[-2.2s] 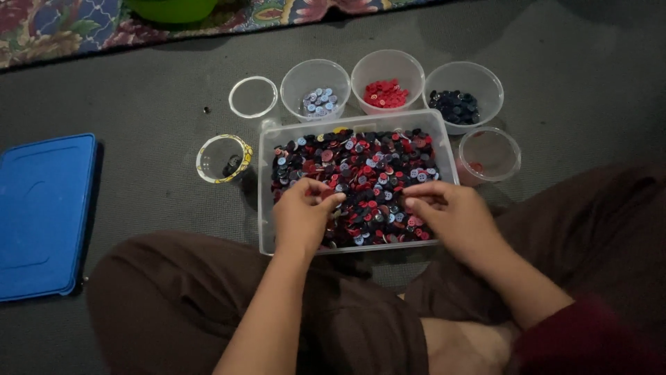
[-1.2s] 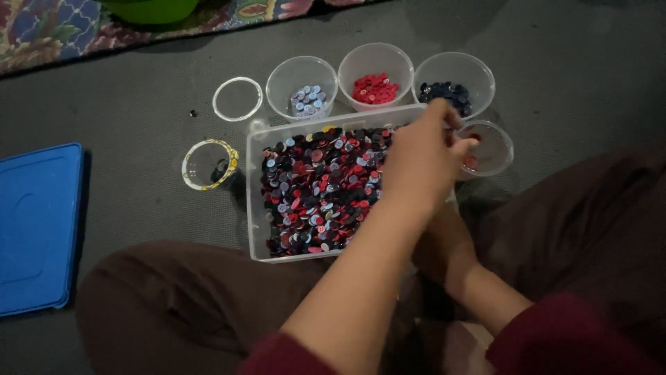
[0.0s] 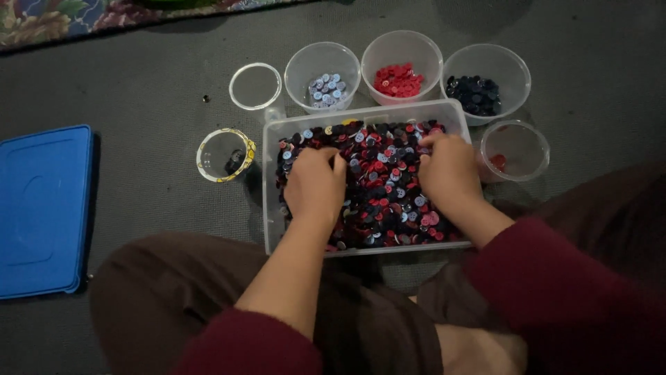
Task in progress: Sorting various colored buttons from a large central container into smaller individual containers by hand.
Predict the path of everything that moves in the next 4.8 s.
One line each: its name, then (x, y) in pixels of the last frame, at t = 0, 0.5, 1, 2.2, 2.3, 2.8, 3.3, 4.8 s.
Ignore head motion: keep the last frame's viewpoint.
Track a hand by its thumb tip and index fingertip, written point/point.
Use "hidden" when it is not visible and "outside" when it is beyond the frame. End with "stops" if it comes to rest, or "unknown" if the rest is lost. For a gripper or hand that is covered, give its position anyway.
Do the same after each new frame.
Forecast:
left hand: (335, 159)/(336, 156) (351, 192)/(352, 190) (345, 198)/(348, 197) (341, 194)/(344, 189) (345, 183)/(346, 178) (485, 101)/(475, 117) (374, 162)/(377, 166) (397, 149)/(398, 143)
right hand: (425, 157)/(423, 149) (420, 173)/(421, 172) (399, 152)/(407, 147) (531, 137)/(479, 134) (512, 141)/(461, 147) (394, 193)/(399, 196) (406, 158)/(421, 128) (437, 165)/(428, 152)

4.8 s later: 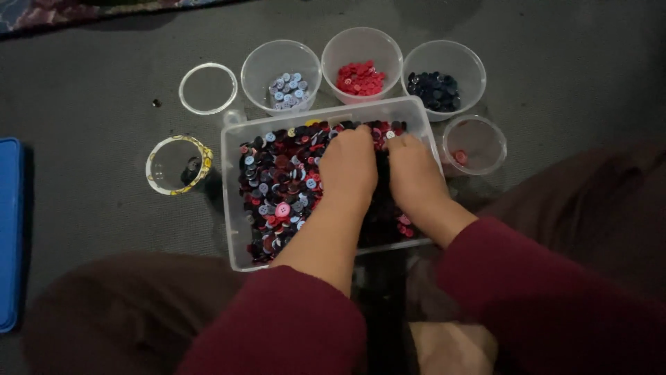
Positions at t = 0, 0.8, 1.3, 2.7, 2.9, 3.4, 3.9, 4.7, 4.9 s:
large pink button: hidden hidden (359, 167) (333, 168) stops
left hand: (360, 149)/(361, 143) (355, 184)/(350, 180) (357, 179)/(352, 177) (325, 218)/(327, 205) (318, 221)/(318, 207) (320, 215)/(319, 204) (323, 205)/(311, 199) (320, 196)/(320, 182) (327, 196)/(328, 192)
right hand: (400, 163)/(391, 150) (379, 190)/(373, 173) (393, 197)/(391, 185) (392, 214)/(378, 210) (392, 202)/(386, 185) (353, 208)/(329, 189) (373, 175)/(375, 167) (342, 202)/(332, 191) (347, 201)/(337, 192)

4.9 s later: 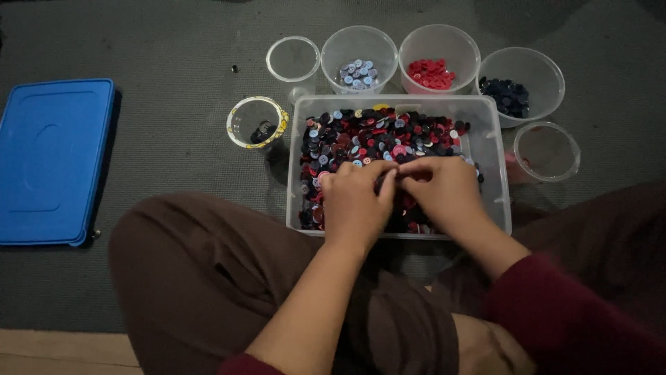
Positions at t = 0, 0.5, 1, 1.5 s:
black button: (398, 171) (287, 127) (260, 127) (260, 127)
left hand: (395, 174)/(394, 171) (291, 120)/(288, 124) (356, 149)/(350, 128) (356, 154)/(348, 157)
right hand: (407, 185)/(399, 174) (428, 150)/(434, 126) (370, 205)/(350, 171) (411, 196)/(404, 189)

